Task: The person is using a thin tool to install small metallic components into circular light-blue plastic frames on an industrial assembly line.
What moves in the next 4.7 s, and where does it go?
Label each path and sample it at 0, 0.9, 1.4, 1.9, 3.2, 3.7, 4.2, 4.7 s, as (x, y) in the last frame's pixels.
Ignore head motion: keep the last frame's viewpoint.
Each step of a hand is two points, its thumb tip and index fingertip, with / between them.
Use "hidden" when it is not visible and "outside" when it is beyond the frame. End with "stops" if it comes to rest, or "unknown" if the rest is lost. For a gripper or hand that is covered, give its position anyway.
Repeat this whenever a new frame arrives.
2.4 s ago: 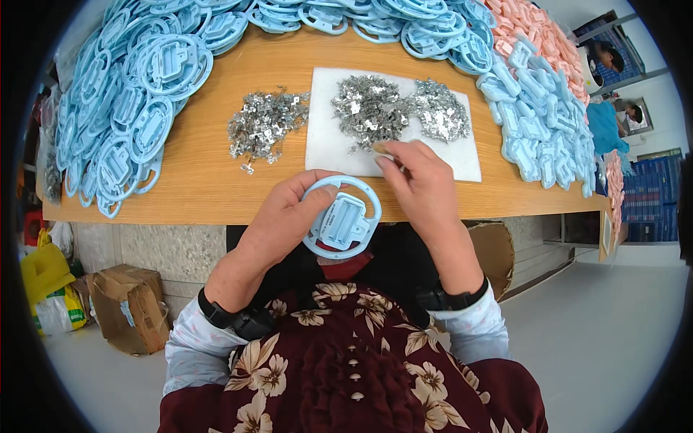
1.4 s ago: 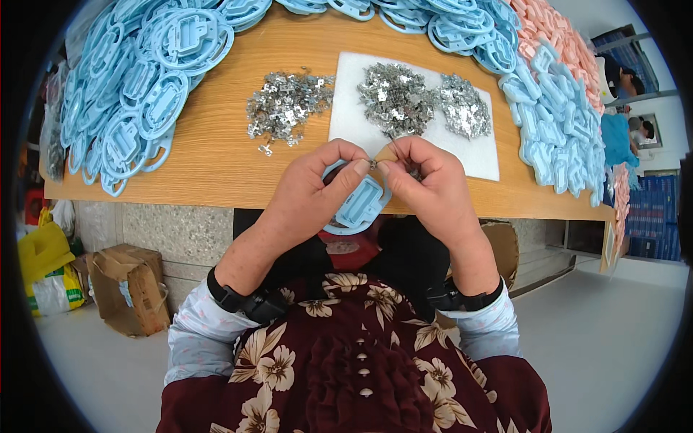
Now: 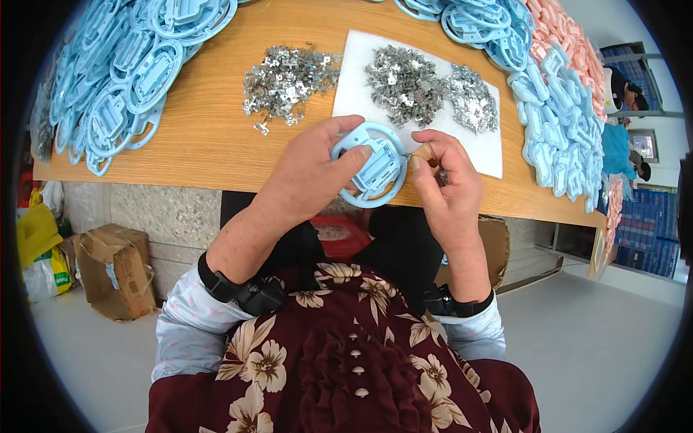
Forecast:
light-blue circular plastic frame: (369, 165) (370, 168) (376, 190) (353, 185) (338, 189) (349, 192) (382, 206) (367, 197)
thin metal screwdriver-like tool: (429, 166) (407, 160) (441, 165) (432, 174) (490, 142) (465, 139) (455, 135) hidden
small metal contact clip: hidden hidden hidden hidden hidden hidden (413, 153) (393, 146)
left hand: (367, 152)/(362, 127) (371, 155)/(364, 131) (368, 172)/(383, 126) (364, 156)/(388, 167) (318, 150)/(337, 137) (337, 150)/(353, 143) (395, 155)/(396, 159) (378, 144)/(381, 148)
right hand: (416, 163)/(419, 144) (406, 169)/(411, 153) (411, 168)/(393, 170) (400, 171)/(394, 156) (481, 139)/(483, 130) (462, 139)/(462, 135) (426, 144)/(417, 154) (404, 146)/(400, 152)

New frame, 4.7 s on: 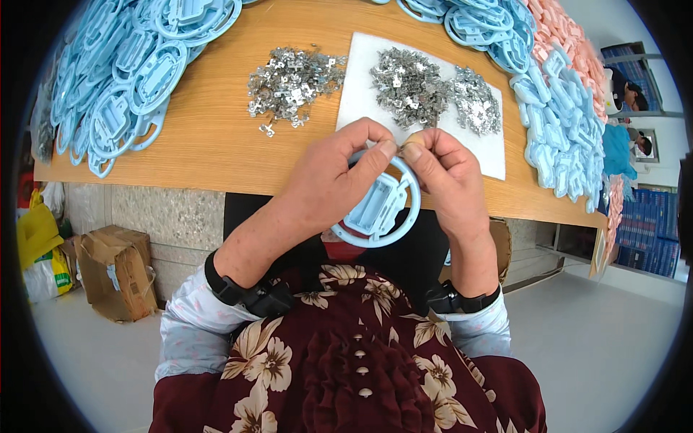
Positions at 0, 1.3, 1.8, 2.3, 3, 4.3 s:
light-blue circular plastic frame: (374, 200) (368, 182) stops
left hand: (384, 148)/(386, 151) (362, 135)/(368, 132) stops
right hand: (409, 150)/(405, 156) (393, 185)/(386, 159) (391, 188)/(386, 158) (391, 182)/(381, 157) (397, 184)/(391, 157) (407, 179)/(397, 159)

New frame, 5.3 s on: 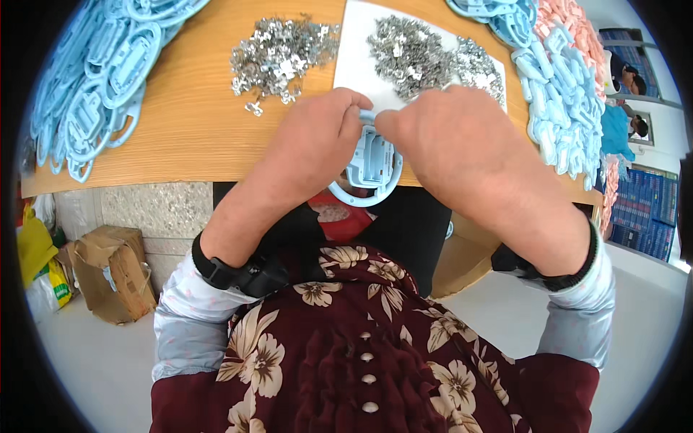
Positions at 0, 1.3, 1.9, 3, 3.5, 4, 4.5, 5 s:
light-blue circular plastic frame: (366, 159) (370, 162) (380, 160) (290, 195) (293, 174) (316, 154) stops
thin metal screwdriver-like tool: hidden (432, 142) (474, 161) (340, 83) (352, 91) (379, 121) (360, 125) (353, 132)
small metal contact clip: hidden hidden hidden (303, 94) (316, 113) (347, 126) hidden hidden
left hand: (355, 107)/(360, 104) (380, 150)/(404, 153) (335, 148)/(349, 96) (287, 132)/(299, 134) (300, 114)/(302, 116) (300, 102)/(317, 100) (333, 124)/(315, 107) (309, 109)/(317, 104)
right hand: (425, 137)/(409, 130) (392, 155)/(393, 131) (417, 180)/(413, 168) (318, 99)/(321, 82) (328, 113)/(337, 107) (353, 130)/(356, 125) (349, 137)/(358, 132) (369, 150)/(353, 123)

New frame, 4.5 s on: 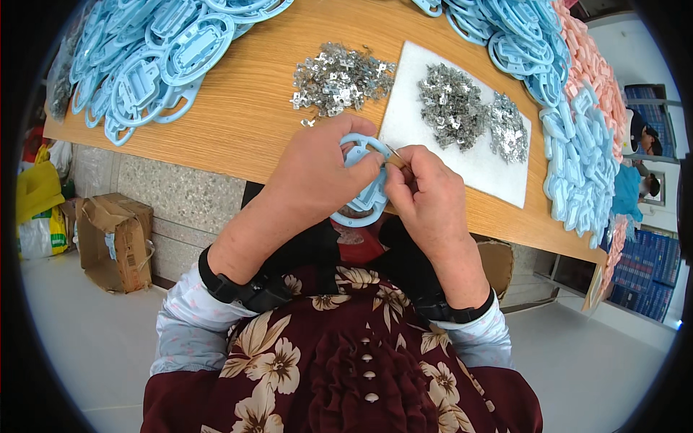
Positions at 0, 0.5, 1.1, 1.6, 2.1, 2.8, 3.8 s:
light-blue circular plastic frame: (361, 181) (362, 181) (362, 183) (361, 185) (384, 197) (374, 188) (395, 203)
thin metal screwdriver-like tool: (402, 161) (395, 167) (394, 177) (412, 169) (431, 160) (432, 176) (476, 189)
left hand: (379, 156)/(364, 137) (360, 138)/(365, 134) (360, 137)/(366, 135) (359, 137)/(364, 133) (379, 163)/(395, 151) (397, 185)/(412, 174) (417, 185)/(447, 196)
right hand: (390, 170)/(398, 167) (406, 185)/(396, 159) (407, 191)/(395, 170) (407, 193)/(395, 171) (430, 172)/(407, 175) (425, 182)/(418, 166) (455, 206)/(454, 184)

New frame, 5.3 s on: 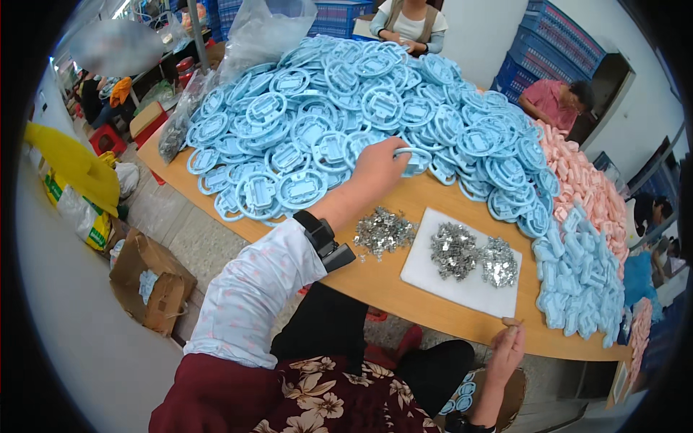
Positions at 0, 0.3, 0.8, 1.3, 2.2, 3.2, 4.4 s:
light-blue circular plastic frame: (409, 161) (405, 147) hidden hidden hidden hidden hidden
thin metal screwdriver-like tool: hidden hidden (472, 289) (457, 281) (444, 276) (430, 257) (454, 273)
left hand: (404, 157)/(400, 152) (394, 135)/(393, 141) (410, 277)/(419, 277) (416, 282)/(423, 284) (421, 279)/(420, 285) (413, 272)/(417, 261) (428, 263)/(429, 275)
right hand: (512, 328)/(503, 322) (488, 319)/(486, 312) (468, 293)/(472, 283) (450, 283)/(453, 277) (444, 282)/(446, 276) (436, 269)/(439, 265) (439, 274)/(440, 270)

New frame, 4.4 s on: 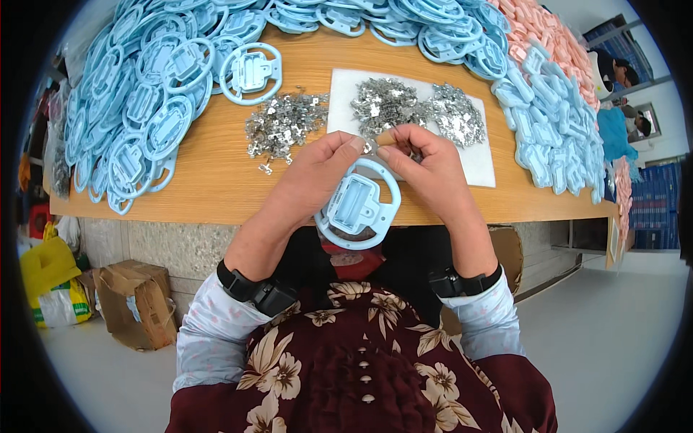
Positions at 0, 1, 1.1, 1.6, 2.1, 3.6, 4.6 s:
light-blue circular plastic frame: (356, 204) (360, 178) (364, 184) (366, 180) (361, 187) (366, 162) (368, 193)
thin metal screwdriver-like tool: (402, 146) (418, 184) (424, 180) (431, 179) (430, 178) (426, 181) (412, 182)
small metal contact clip: (369, 147) (391, 204) (397, 200) (402, 194) (400, 192) (396, 199) (387, 176)
left hand: (360, 142)/(369, 157) (343, 137)/(355, 137) (349, 148)/(361, 148) (340, 161)/(347, 151) (348, 155)/(359, 152) (329, 138)/(338, 130) (369, 170)/(359, 156)
right hand: (381, 153)/(382, 146) (397, 203)/(393, 203) (404, 198)/(397, 197) (409, 194)/(403, 192) (407, 192)/(398, 172) (403, 200)/(397, 187) (394, 179)/(394, 164)

